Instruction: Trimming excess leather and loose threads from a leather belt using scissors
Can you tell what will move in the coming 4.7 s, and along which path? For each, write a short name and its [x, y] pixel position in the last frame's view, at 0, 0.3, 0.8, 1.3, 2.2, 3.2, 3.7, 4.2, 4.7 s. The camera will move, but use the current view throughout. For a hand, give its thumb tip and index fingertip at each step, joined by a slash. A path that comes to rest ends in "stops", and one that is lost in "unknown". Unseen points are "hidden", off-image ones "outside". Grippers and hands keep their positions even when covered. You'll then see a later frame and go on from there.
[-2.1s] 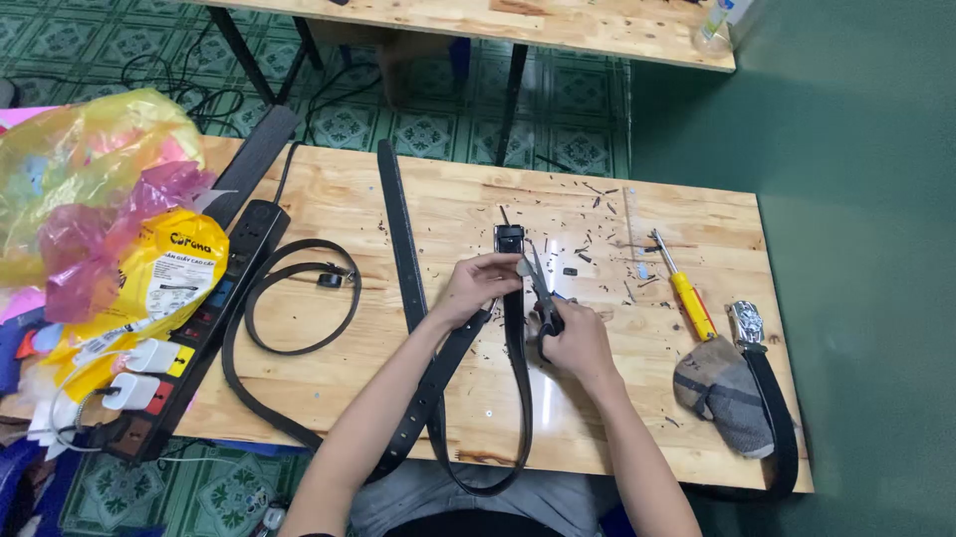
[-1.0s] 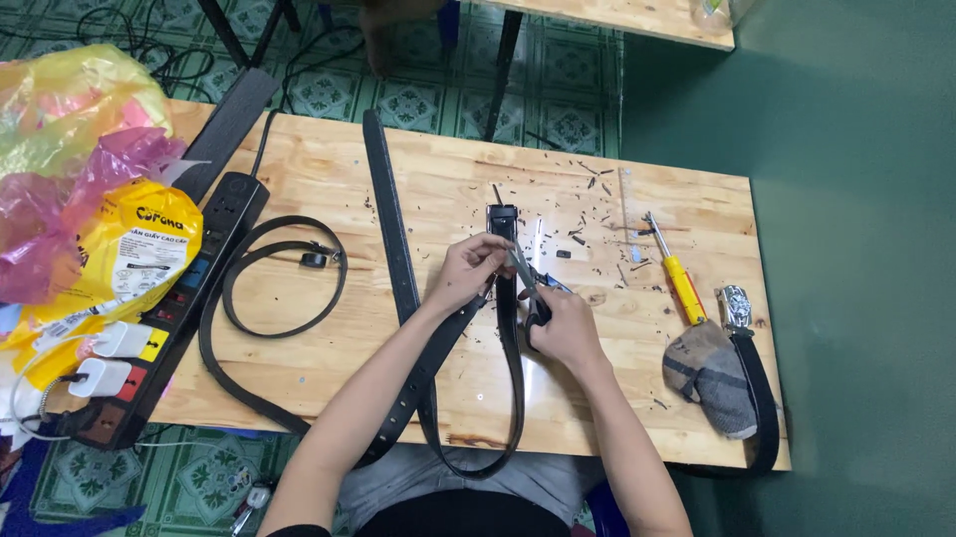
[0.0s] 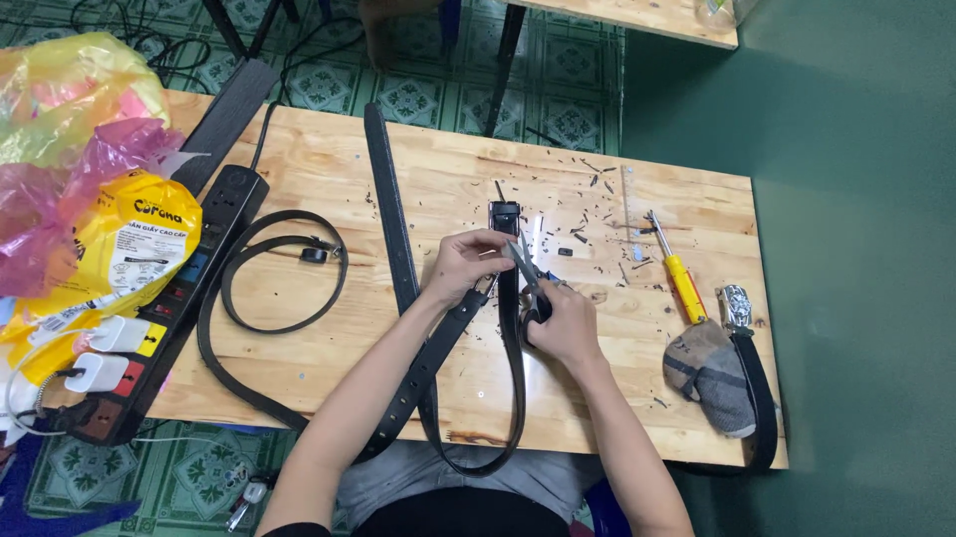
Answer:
left hand: [516, 265]/[508, 239] [516, 276]/[509, 237] [518, 268]/[514, 238] [516, 258]/[515, 235] [513, 257]/[514, 244] [511, 263]/[511, 252] [509, 256]/[514, 247] [523, 267]/[519, 242] [515, 251]/[516, 259]

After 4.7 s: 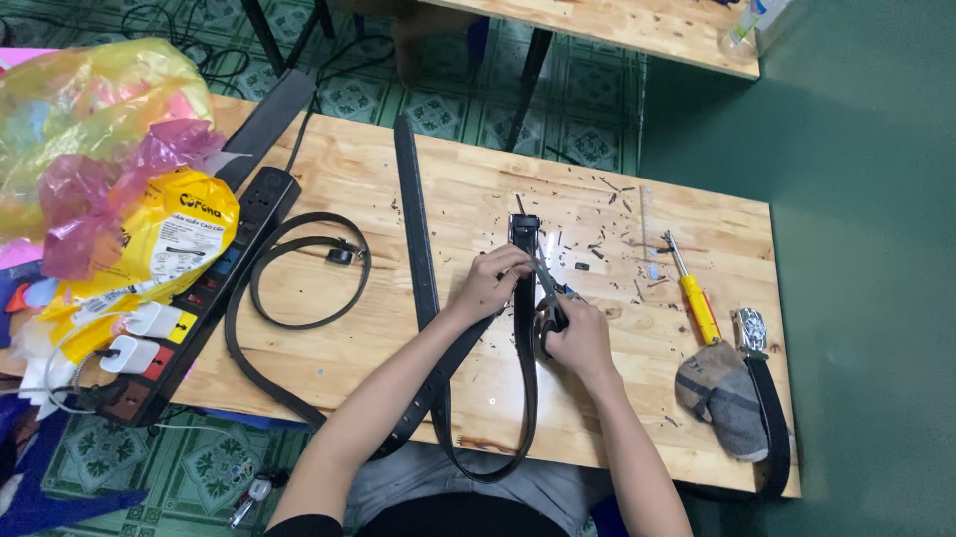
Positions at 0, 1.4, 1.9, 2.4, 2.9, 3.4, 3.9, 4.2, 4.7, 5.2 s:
right hand: [559, 332]/[547, 302] [553, 328]/[553, 292] [553, 328]/[554, 291] [550, 330]/[552, 295] [550, 336]/[550, 298] [556, 333]/[550, 299] [558, 331]/[546, 311] [555, 330]/[547, 320] [541, 320]/[547, 321] [554, 335]/[544, 319]

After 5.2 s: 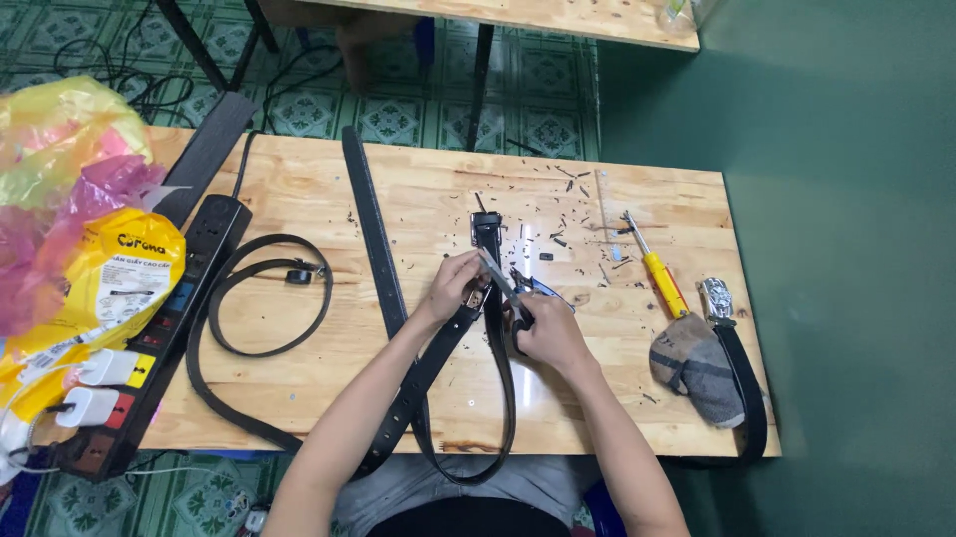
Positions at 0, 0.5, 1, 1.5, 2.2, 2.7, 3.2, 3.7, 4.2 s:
left hand: [481, 257]/[492, 274] [494, 264]/[491, 242] [486, 256]/[493, 259] [477, 245]/[485, 281] [482, 249]/[489, 260] [477, 246]/[482, 241] [473, 254]/[479, 245] [486, 255]/[495, 238] [479, 240]/[477, 261]
right hand: [524, 327]/[513, 313] [516, 321]/[516, 317] [526, 324]/[514, 309] [525, 322]/[517, 295] [528, 321]/[516, 292] [521, 321]/[515, 293] [516, 324]/[511, 295] [512, 310]/[503, 301] [515, 319]/[507, 298]

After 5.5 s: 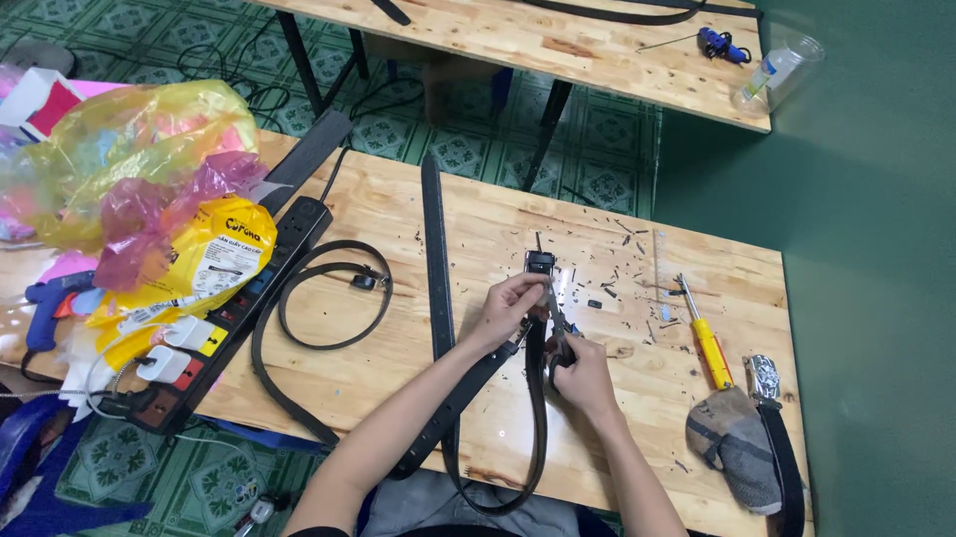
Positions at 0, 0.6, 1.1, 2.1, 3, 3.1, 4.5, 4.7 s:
small round grey piece: [544, 291] [541, 300] [541, 301] [543, 299] hidden hidden [518, 300] [518, 300]
left hand: [542, 286]/[549, 279] [548, 296]/[546, 291] [548, 295]/[543, 287] [548, 296]/[545, 293] [508, 268]/[511, 270] [517, 275]/[518, 279] [528, 274]/[526, 264] [528, 272]/[523, 258]
right hand: [560, 361]/[551, 350] [562, 360]/[553, 341] [557, 361]/[560, 333] [565, 361]/[569, 335] [577, 360]/[585, 329] [580, 361]/[591, 326] [551, 340]/[575, 351] [544, 346]/[568, 356]

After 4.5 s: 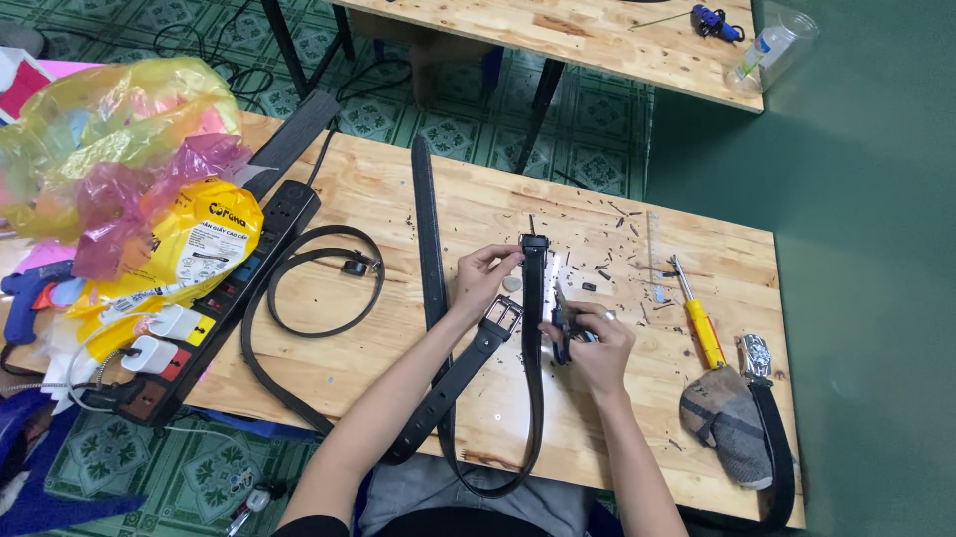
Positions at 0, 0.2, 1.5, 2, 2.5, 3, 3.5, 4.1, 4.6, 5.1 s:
black-handled scissors with dark blades: hidden [569, 330] [587, 310] [596, 308] [605, 313] [578, 311] [582, 310] [568, 310] [570, 311] [576, 311]
left hand: [522, 255]/[520, 246] [522, 253]/[517, 239] [527, 258]/[522, 247] [522, 254]/[519, 244] [523, 255]/[519, 244] [526, 251]/[523, 237] [543, 222]/[546, 207] [560, 240]/[568, 234] [568, 254]/[576, 224] [577, 278]/[588, 236]
right hand: [546, 321]/[570, 331] [539, 327]/[563, 337] [546, 330]/[564, 313] [549, 320]/[563, 315] [558, 312]/[570, 322] [541, 331]/[557, 336] [560, 336]/[565, 340] [551, 344]/[552, 337] [552, 344]/[551, 335] [557, 345]/[559, 344]

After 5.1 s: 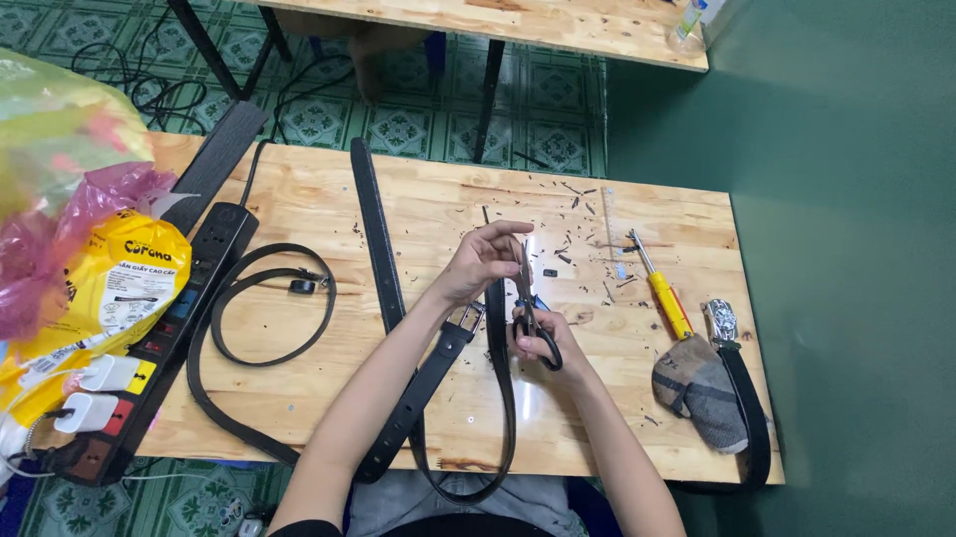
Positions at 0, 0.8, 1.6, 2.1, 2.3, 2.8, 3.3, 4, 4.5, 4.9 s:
left hand: [523, 271]/[531, 226] [527, 273]/[536, 229] [523, 271]/[537, 222] [522, 273]/[533, 219] [521, 273]/[535, 218] [519, 269]/[533, 216] [520, 261]/[530, 214] [519, 254]/[527, 218] [503, 234]/[512, 210] [471, 214]/[470, 201]
right hand: [513, 342]/[516, 340] [516, 332]/[521, 336] [511, 327]/[517, 328] [510, 326]/[519, 330] [511, 327]/[520, 330] [505, 324]/[523, 335] [508, 319]/[516, 327] [512, 314]/[512, 324] [509, 321]/[511, 332] [506, 332]/[510, 340]

